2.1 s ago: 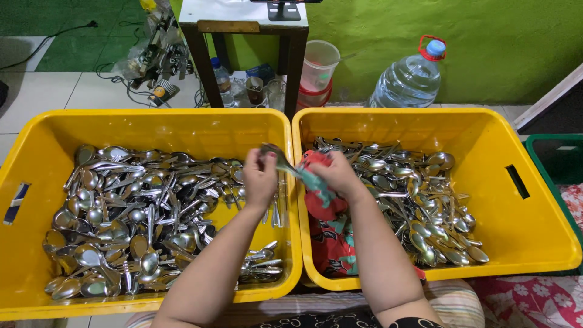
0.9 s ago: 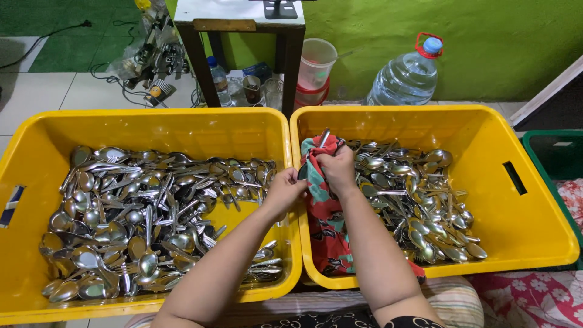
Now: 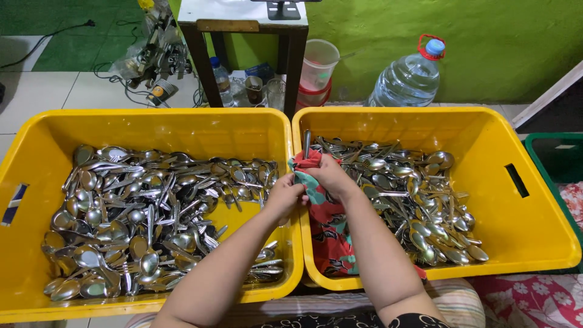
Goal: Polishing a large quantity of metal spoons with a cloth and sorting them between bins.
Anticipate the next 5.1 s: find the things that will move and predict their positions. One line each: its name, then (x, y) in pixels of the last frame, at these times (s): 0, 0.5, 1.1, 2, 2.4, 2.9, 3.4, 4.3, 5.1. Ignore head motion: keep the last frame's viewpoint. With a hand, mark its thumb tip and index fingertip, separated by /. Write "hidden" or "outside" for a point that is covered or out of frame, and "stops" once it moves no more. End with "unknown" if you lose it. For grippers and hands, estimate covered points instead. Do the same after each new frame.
red and teal floral cloth: (326, 215) (324, 210) (326, 211) (324, 212) (323, 209) (322, 210) (321, 208) (317, 206) (316, 205)
metal spoon: (305, 162) (311, 164) (317, 171) (307, 169) (339, 138) (318, 137) hidden hidden hidden
left hand: (308, 187)/(307, 182) (314, 187)/(309, 186) (316, 193)/(312, 194) (306, 192)/(303, 194) (301, 172)/(293, 170) (276, 215)/(259, 199) (275, 202)/(281, 214) (276, 218)/(266, 220) (276, 216)/(282, 219)
right hand: (299, 171)/(298, 162) (311, 151)/(312, 154) (329, 150)/(326, 154) (314, 154)/(311, 158) (327, 152)/(327, 147) (351, 135)/(338, 155) (348, 140)/(337, 160) (338, 136)/(330, 162) (334, 136)/(329, 162)

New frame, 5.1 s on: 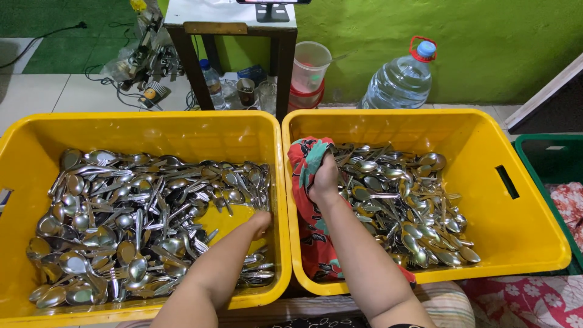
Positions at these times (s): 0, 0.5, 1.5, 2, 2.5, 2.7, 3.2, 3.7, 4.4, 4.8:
red and teal floral cloth: (308, 210) (311, 210) (307, 197) (312, 200) (314, 200) (318, 193) (320, 192) (318, 194) (331, 200) (333, 200)
metal spoon: hidden hidden hidden hidden hidden hidden (267, 192) (252, 175) (281, 171) (285, 175)
left hand: (270, 219)/(276, 222) (259, 198)/(240, 192) (270, 211)/(262, 192) (255, 213)/(239, 203) (244, 221)/(240, 223) (241, 196)/(244, 202) (266, 208)/(255, 200) (260, 190)/(257, 186) (283, 198)/(288, 199) (287, 191)/(295, 189)
right hand: (326, 139)/(320, 166) (330, 138)/(325, 168) (319, 134)/(314, 158) (325, 132)/(321, 155) (314, 141)/(317, 161) (322, 160)/(324, 145) (323, 154)/(338, 129) (324, 152)/(325, 138) (281, 166)/(281, 171) (281, 161)/(287, 175)

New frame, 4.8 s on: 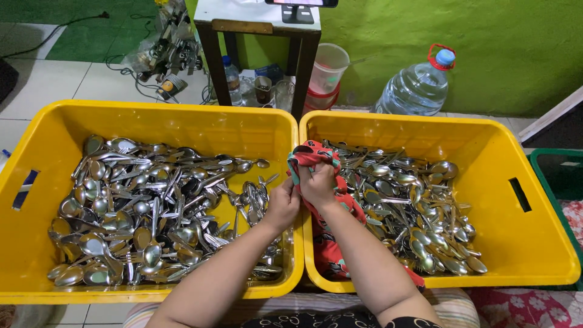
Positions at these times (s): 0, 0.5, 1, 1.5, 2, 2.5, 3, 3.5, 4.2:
red and teal floral cloth: (343, 200) (325, 214) (323, 209) (322, 215) (320, 212) (329, 211) (321, 216) (340, 204) (328, 210)
metal spoon: (297, 173) (297, 168) (310, 175) (302, 173) (303, 167) (311, 180) (306, 174) (292, 165) (309, 177)
left hand: (298, 189)/(305, 187) (294, 188)/(301, 189) (306, 192)/(308, 198) (295, 186)/(298, 192) (297, 189)/(301, 193) (302, 191)/(304, 198) (296, 188)/(298, 196) (287, 185)/(292, 192) (300, 190)/(302, 197)
right hand: (295, 160)/(299, 173) (299, 177)/(299, 173) (308, 159)/(310, 159) (307, 163)/(306, 169) (302, 170)/(308, 164) (316, 152)/(321, 157) (320, 156)/(315, 171) (297, 170)/(297, 184) (318, 159)/(322, 166)

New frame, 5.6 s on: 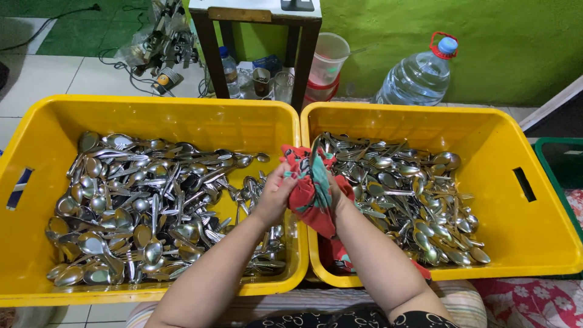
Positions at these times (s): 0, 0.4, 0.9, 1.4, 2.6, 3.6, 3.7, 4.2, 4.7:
red and teal floral cloth: (315, 196) (313, 195) (316, 201) (318, 212) (331, 201) (325, 206) (324, 205) (330, 194) (327, 204)
metal spoon: (313, 159) (300, 155) (296, 164) (293, 164) (299, 154) (306, 149) (309, 150) (320, 172) (309, 156)
left hand: (297, 174)/(294, 181) (291, 174)/(278, 174) (294, 161)/(289, 139) (288, 158)/(296, 176) (277, 154)/(280, 162) (299, 179)/(306, 189) (300, 179)/(307, 189) (310, 193)/(310, 204) (301, 186)/(303, 192)
right hand: (310, 162)/(287, 153) (303, 170)/(300, 159) (303, 166)/(305, 150) (297, 172)/(290, 167) (315, 165)/(321, 165) (299, 168)/(304, 156) (303, 166)/(305, 156) (336, 144)/(338, 143) (298, 169)/(305, 156)

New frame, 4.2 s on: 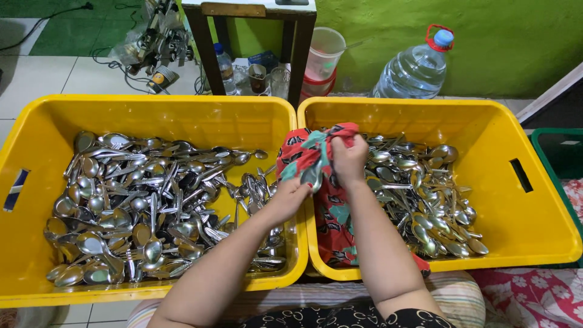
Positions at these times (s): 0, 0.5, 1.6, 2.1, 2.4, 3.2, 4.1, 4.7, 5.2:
red and teal floral cloth: (328, 190) (325, 199) (332, 189) (332, 188) (326, 197) (330, 191) (347, 162) (334, 186) (335, 179)
metal spoon: (318, 168) (306, 152) (309, 156) (313, 161) (308, 162) (339, 129) hidden hidden hidden
left hand: (308, 189)/(308, 200) (298, 181)/(301, 188) (298, 182)/(300, 191) (303, 188)/(300, 197) (300, 185)/(298, 194) (269, 187)/(257, 187) (270, 206)/(261, 206) (270, 216)/(260, 205) (268, 215)/(262, 215)
right hand: (333, 139)/(335, 138) (295, 165)/(302, 152) (332, 133)/(334, 131) (330, 139)/(331, 140) (314, 149)/(316, 150) (355, 142)/(353, 134) (382, 121)/(376, 114) (350, 136)/(349, 128) (360, 130)/(354, 124)

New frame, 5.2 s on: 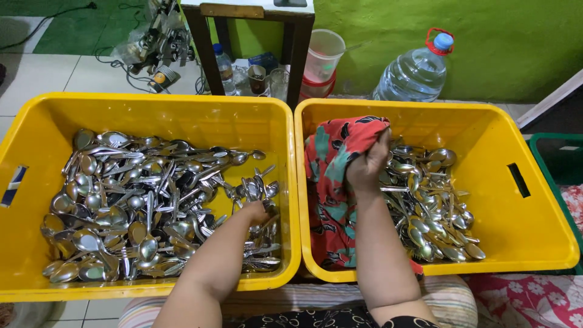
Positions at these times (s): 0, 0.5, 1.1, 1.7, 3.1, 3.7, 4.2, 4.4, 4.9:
red and teal floral cloth: (333, 182) (346, 176) (338, 179) (333, 178) (341, 183) (333, 189) (341, 177) (345, 178) (326, 188)
metal spoon: hidden hidden (240, 161) (243, 158) (254, 165) (252, 164) (253, 157) (254, 158) (268, 155)
left hand: (267, 216)/(261, 216) (254, 184)/(252, 183) (241, 165)/(243, 161) (238, 150)/(238, 148) (259, 156)/(255, 154) (254, 163)/(251, 156) (252, 149)/(253, 147) (251, 150)/(253, 146) (268, 163)/(261, 148)
right hand: (359, 134)/(353, 128) (375, 137)/(366, 141) (353, 149)/(354, 155) (329, 144)/(358, 131) (360, 141)/(358, 137) (347, 138)/(353, 130) (363, 131)/(399, 119) (358, 133)/(371, 119) (301, 160)/(311, 131)

